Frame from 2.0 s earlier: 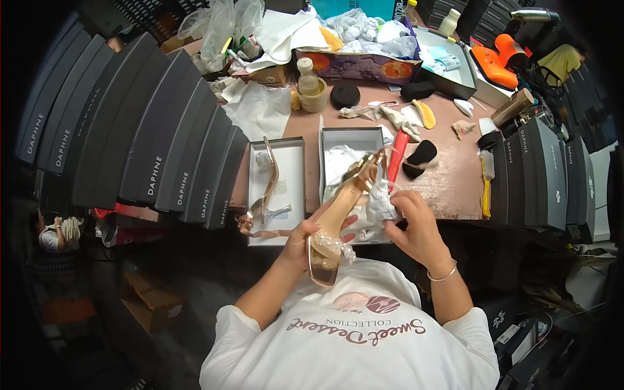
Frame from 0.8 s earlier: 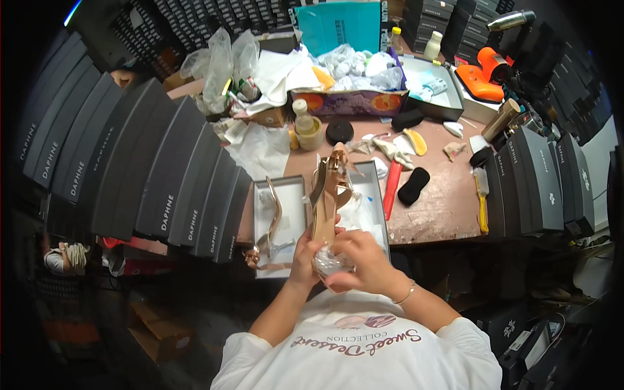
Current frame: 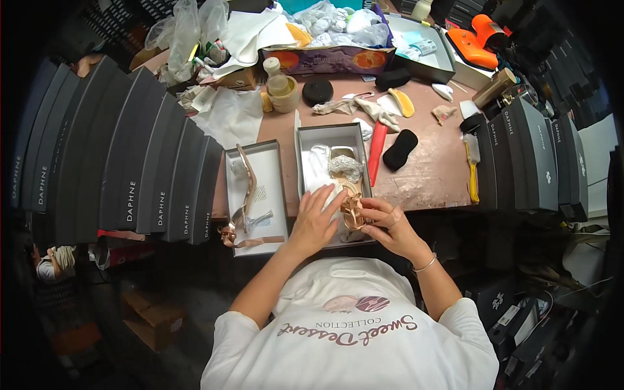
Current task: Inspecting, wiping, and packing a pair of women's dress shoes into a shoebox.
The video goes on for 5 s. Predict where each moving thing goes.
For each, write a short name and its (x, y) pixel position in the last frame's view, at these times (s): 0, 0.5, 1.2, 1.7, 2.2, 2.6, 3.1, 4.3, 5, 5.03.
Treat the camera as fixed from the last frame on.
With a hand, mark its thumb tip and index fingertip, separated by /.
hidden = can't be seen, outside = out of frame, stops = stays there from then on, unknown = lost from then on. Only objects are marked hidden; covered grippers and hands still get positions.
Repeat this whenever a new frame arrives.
gold high-heeled sandal with pearl straps: (347, 190) (352, 191) (354, 183) (351, 188) (357, 195) (357, 182) (355, 185) (353, 190) (354, 196) (355, 197)
left hand: (335, 220)/(342, 195) (332, 203)/(336, 195) (360, 214)/(366, 196) (348, 210)/(349, 205) (350, 185)/(353, 178) (380, 192)/(394, 180) (365, 212)/(369, 202) (332, 226)/(326, 231) (333, 238)/(326, 203) (345, 235)/(342, 204)
right hand: (363, 231)/(357, 212) (413, 212)/(416, 196) (367, 220)/(370, 195) (368, 217)/(366, 199) (373, 197)/(370, 186) (374, 206)/(370, 197) (388, 204)/(384, 202) (356, 228)/(362, 223) (369, 238)/(373, 228) (369, 237)/(371, 227)

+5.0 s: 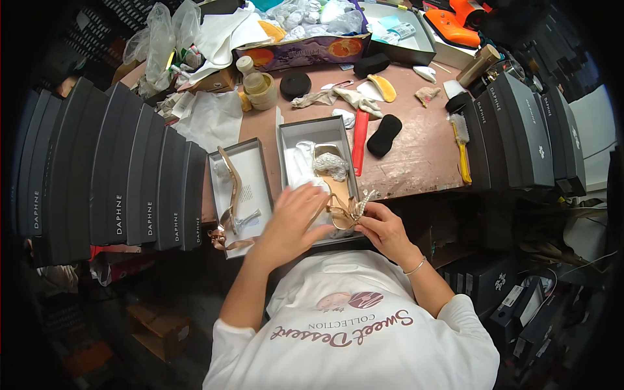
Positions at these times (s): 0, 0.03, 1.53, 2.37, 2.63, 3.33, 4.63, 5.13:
gold high-heeled sandal with pearl straps: (338, 187) (339, 188) (336, 187) (338, 190) (335, 191) (337, 192) (339, 195) (342, 199)
left hand: (319, 232)/(309, 197) (331, 228)/(325, 197) (350, 218)/(351, 210) (344, 209)/(343, 205) (339, 215)/(338, 211) (337, 233)/(334, 229) (331, 178)/(329, 159) (315, 176)/(317, 165)
right hand: (358, 229)/(361, 219) (358, 228)/(359, 217) (361, 220)/(368, 218) (371, 207)/(369, 205) (360, 229)/(363, 220) (365, 234)/(369, 227) (350, 190)/(350, 181) (326, 163)/(329, 159)

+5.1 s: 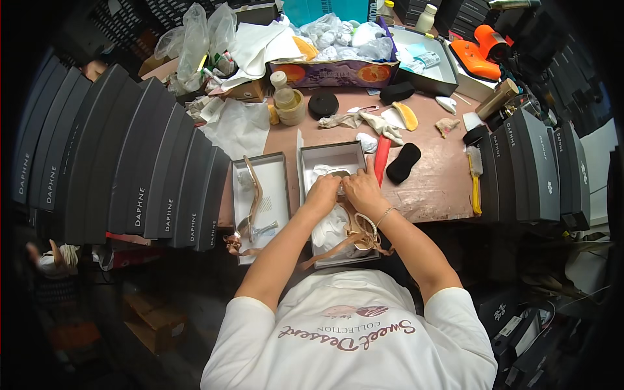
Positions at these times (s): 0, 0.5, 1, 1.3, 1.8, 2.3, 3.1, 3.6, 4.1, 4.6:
gold high-heeled sandal with pearl straps: (357, 220) (359, 222) (353, 210) (354, 214) (353, 223) (354, 218) (361, 204) (347, 220) (343, 218) (315, 221)
crumpled white tissue wad: (341, 190) (342, 189) (344, 188) (344, 190) (345, 201) (345, 197) (346, 178) (327, 185) (321, 187) (296, 184)
left hand: (333, 195)/(337, 185) (333, 193)/(336, 182) (352, 249)/(350, 231) (341, 272)/(340, 266) (346, 347)/(351, 339) (335, 248)/(345, 230) (333, 199)/(346, 201) (323, 208)/(332, 208) (311, 209)/(329, 204) (310, 196)/(329, 191)
right hand: (345, 184)/(348, 180) (347, 182)/(349, 182) (382, 255)/(384, 248) (385, 274)/(390, 273) (388, 334)/(393, 329) (379, 260)/(386, 236) (413, 208)/(400, 200) (399, 215)/(387, 210) (401, 215)/(387, 209) (341, 289)/(334, 274)

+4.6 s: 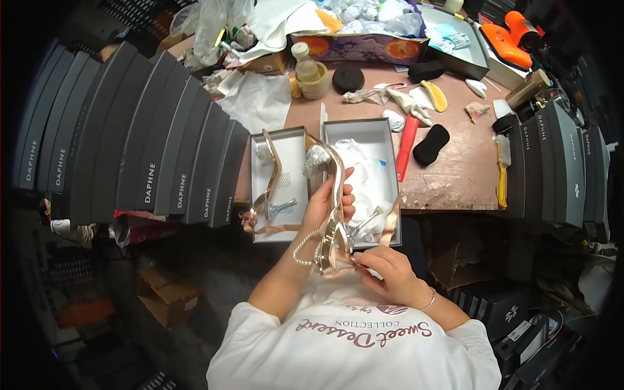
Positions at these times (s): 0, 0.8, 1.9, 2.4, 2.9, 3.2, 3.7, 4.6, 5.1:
gold high-heeled sandal with pearl straps: (335, 200) (364, 187) (373, 185) (371, 186) (370, 187) (371, 183) (370, 182) stops
crumpled white tissue wad: (317, 159) (356, 153) (369, 159) (364, 157) stops
left hand: (332, 173)/(353, 168) (356, 176)/(362, 174) (367, 213)/(369, 207) (351, 250)/(352, 239) (358, 254)/(355, 235) (373, 220)/(375, 207) (386, 214)/(382, 215) (387, 208)/(383, 213) (383, 209)/(386, 209)
right hand: (359, 275)/(352, 259) (377, 263)/(374, 259) (425, 229)/(424, 227) (395, 245)/(390, 237) (388, 233)/(396, 214) (382, 232)/(395, 210) (383, 223)/(391, 201) (389, 207)/(390, 206) (384, 195)/(388, 192)

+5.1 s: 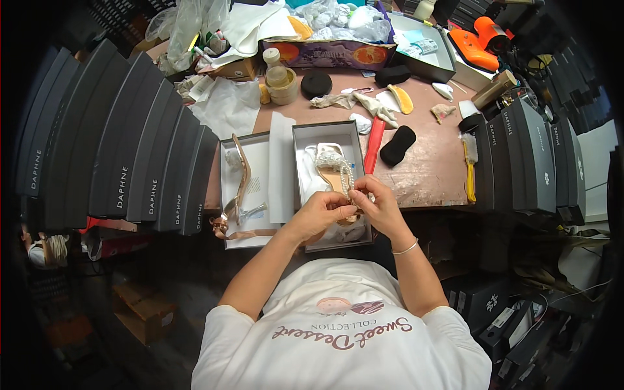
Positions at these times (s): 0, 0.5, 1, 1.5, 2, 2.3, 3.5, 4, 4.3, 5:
left hand: (353, 209)/(355, 208) (349, 224)/(349, 215) (352, 229)/(344, 223) (340, 219)/(341, 211) (337, 217)/(334, 217) (337, 217)/(335, 217) (337, 219)/(339, 234) (329, 227)/(332, 219) (335, 220)/(336, 213) (331, 218)/(329, 214)
right hand: (353, 195)/(356, 192) (349, 222)/(358, 219) (359, 218)/(360, 215) (359, 210)/(361, 220) (355, 215)/(357, 222) (347, 230)/(352, 218) (348, 227)/(351, 223) (354, 227)/(355, 220) (357, 221)/(357, 214) (347, 233)/(350, 221)

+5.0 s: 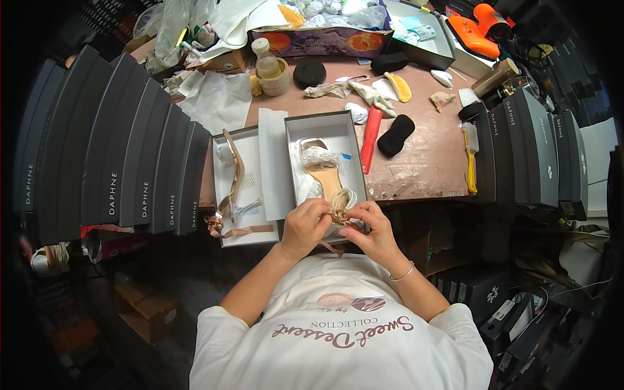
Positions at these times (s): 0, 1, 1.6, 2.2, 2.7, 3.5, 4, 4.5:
gold high-heeled sandal with pearl straps: (329, 180) (332, 183) (334, 188) (333, 162) (336, 171) (338, 175) (335, 169) (333, 167)
crumpled white tissue wad: (318, 157) (321, 158) (325, 162) (319, 142) (321, 147) (323, 152) (322, 147) (321, 145)
left hand: (327, 213)/(325, 209) (329, 244)/(327, 218) (333, 243)/(338, 238) (341, 232)/(346, 205) (342, 228)/(350, 231) (354, 231)/(366, 231) (349, 208)/(354, 214) (351, 218)/(352, 226)
right hand: (344, 228)/(347, 215) (362, 225)/(366, 217) (367, 255)/(367, 249) (353, 190)/(356, 185) (367, 227)/(368, 226) (361, 241)/(357, 237) (363, 264)/(362, 259) (365, 216)/(369, 215)

